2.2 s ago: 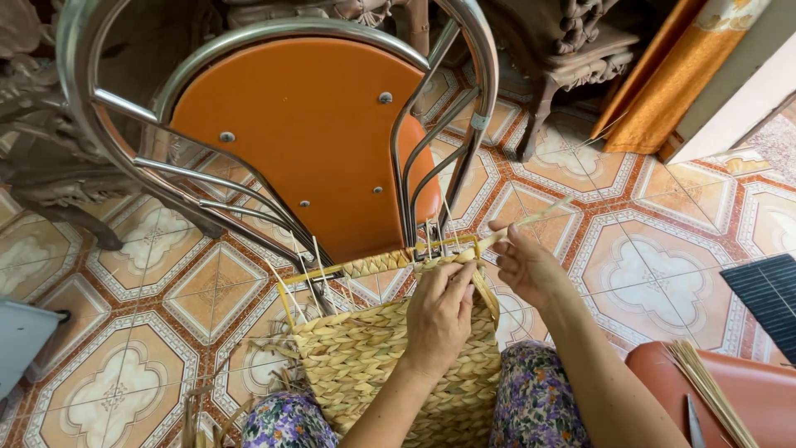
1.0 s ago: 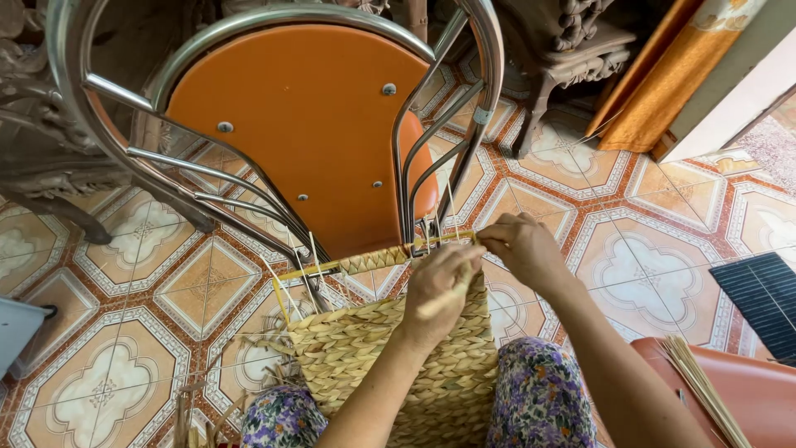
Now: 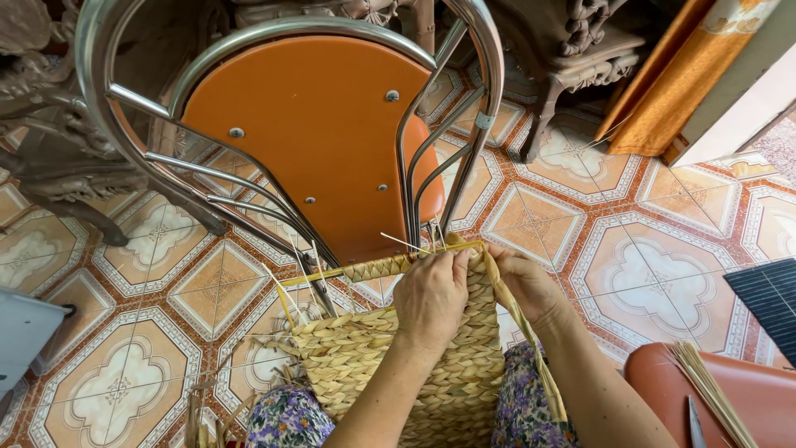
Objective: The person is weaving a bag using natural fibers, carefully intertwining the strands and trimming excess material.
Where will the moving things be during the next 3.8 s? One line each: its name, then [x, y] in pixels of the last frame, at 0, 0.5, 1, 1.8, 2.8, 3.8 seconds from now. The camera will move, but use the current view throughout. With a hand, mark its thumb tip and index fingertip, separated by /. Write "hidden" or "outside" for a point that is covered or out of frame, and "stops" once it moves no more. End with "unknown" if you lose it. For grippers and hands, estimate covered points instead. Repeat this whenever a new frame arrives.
long dried fiber strand: [525, 326] [539, 332] [569, 301] [426, 338] [463, 342] [345, 302]
left hand: [469, 254]/[457, 265] [488, 272]/[484, 274] [492, 304]/[494, 306] [350, 409]/[363, 424] [427, 272]/[419, 268] [430, 244]/[444, 243]
right hand: [495, 261]/[473, 248] [488, 257]/[480, 248] [494, 265]/[488, 256] [479, 258]/[469, 241] [461, 259]/[458, 251] [456, 248]/[457, 240]

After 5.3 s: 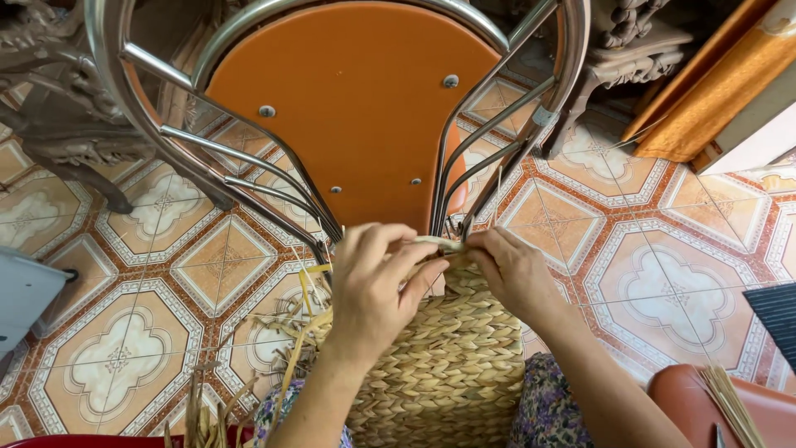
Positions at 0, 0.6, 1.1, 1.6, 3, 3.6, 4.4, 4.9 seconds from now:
woven fiber bag: [420, 351] [420, 349] [416, 348] [418, 352] [428, 330] [430, 327] [427, 331] [431, 339]
long dried fiber strand: [308, 330] [310, 396] [306, 395] [296, 360] [385, 306] [386, 304] [455, 242] hidden
short dried fiber strand: [435, 241] [422, 251] [431, 265] [432, 276] hidden hidden hidden [448, 285]
left hand: [444, 273]/[429, 259] [472, 279]/[471, 276] [424, 277]/[410, 264] [426, 287]/[426, 281] [463, 257]/[456, 245] [464, 261]/[459, 246] [467, 261]/[457, 249] [436, 252]/[435, 234]
right hand: [469, 257]/[468, 249] [473, 251]/[469, 245] [466, 251]/[465, 244] [453, 279]/[447, 251] [477, 222]/[467, 223] [464, 227]/[460, 232] [467, 247]/[453, 242] [476, 232]/[467, 228]

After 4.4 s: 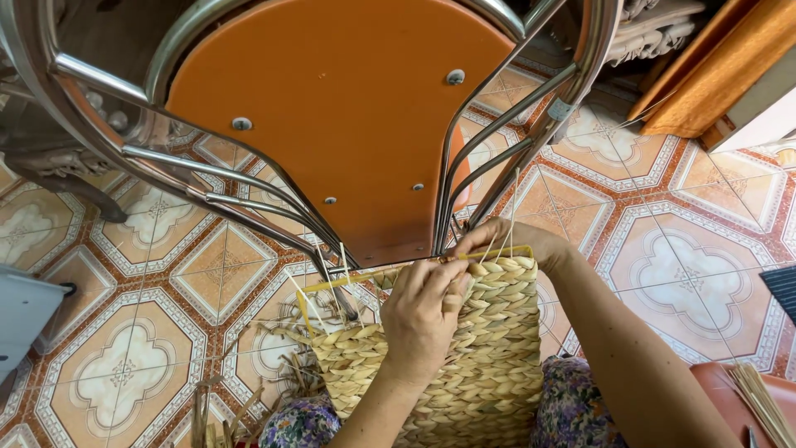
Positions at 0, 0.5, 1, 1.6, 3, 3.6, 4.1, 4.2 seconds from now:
left hand: [472, 281]/[460, 269] [437, 273]/[436, 254] [458, 261]/[452, 254] [445, 267]/[444, 257] [445, 267]/[437, 252] [453, 274]/[449, 266] [448, 264]/[443, 254] [445, 264]/[440, 246]
right hand: [471, 260]/[455, 254] [480, 241]/[470, 236] [472, 247]/[458, 245] [465, 248]/[452, 246] [457, 252]/[440, 256] [454, 257]/[446, 261] [447, 270]/[454, 248] [446, 264]/[454, 254]

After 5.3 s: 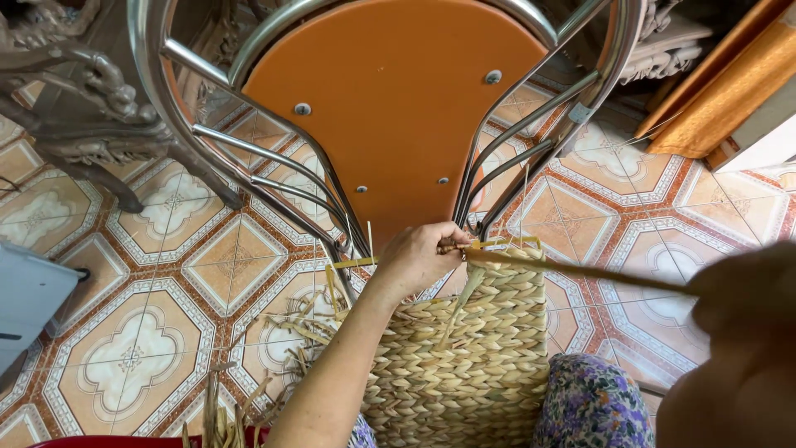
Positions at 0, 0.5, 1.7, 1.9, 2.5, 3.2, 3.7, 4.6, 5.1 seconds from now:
long dried fiber strand: [585, 271] [359, 198] [627, 246] [618, 240] [568, 244] [515, 278] [572, 296] [572, 296] [573, 331]
short dried fiber strand: [461, 302] [461, 302] [461, 302] [461, 281] [441, 265] hidden hidden hidden hidden
left hand: [465, 256]/[466, 246] [452, 244]/[455, 243] [444, 261]/[438, 258] [470, 293]/[452, 277] [434, 281]/[442, 272] [438, 285]/[445, 265] [444, 295]/[451, 284] [464, 255]/[467, 248] [494, 269]/[495, 258]
right hand: [674, 255]/[639, 236] [485, 262]/[493, 205] [534, 235]/[522, 235] [550, 234]/[538, 238] [527, 268]/[515, 262] [508, 283]/[501, 273] [483, 243]/[462, 226] [485, 242]/[479, 246] [491, 258]/[482, 260]

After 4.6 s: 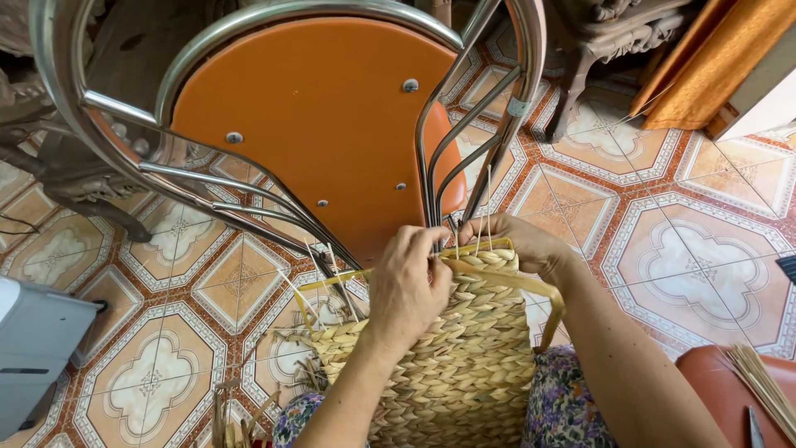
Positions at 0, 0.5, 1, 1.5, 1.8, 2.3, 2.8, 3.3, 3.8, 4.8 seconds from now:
long dried fiber strand: [520, 281] [506, 325] [487, 320] [482, 329] [465, 317] [462, 310] [476, 264] [495, 246] [488, 245] [500, 275]
left hand: [439, 258]/[443, 251] [468, 269]/[468, 259] [441, 255]/[431, 243] [445, 264]/[447, 258] [419, 262]/[425, 246] [439, 267]/[441, 255] [438, 252]/[434, 245] [436, 244]/[435, 240] [451, 258]/[461, 245] [457, 244]/[454, 240]
right hand: [466, 243]/[461, 247] [472, 258]/[464, 261] [556, 192]/[546, 195] [451, 286]/[444, 257] [464, 263]/[459, 251] [484, 298]/[466, 296] [472, 277]/[471, 251] [452, 262]/[439, 244] [511, 256]/[515, 227] [474, 249]/[472, 235]

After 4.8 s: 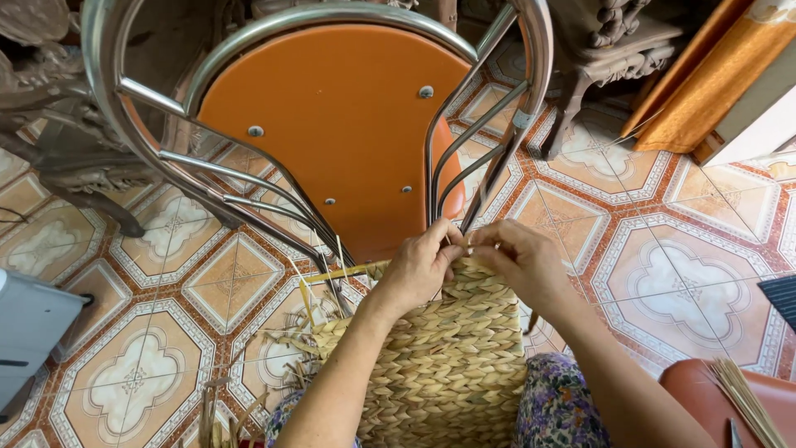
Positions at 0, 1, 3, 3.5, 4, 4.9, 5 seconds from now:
thin brown fiber strand: hidden hidden outside outside outside [726, 286] [764, 282]
left hand: [463, 249]/[461, 245] [467, 251]/[472, 242] outside outside outside [471, 264]/[470, 247] [488, 249]/[484, 228]
right hand: [479, 255]/[477, 241] [497, 250]/[503, 250] unknown

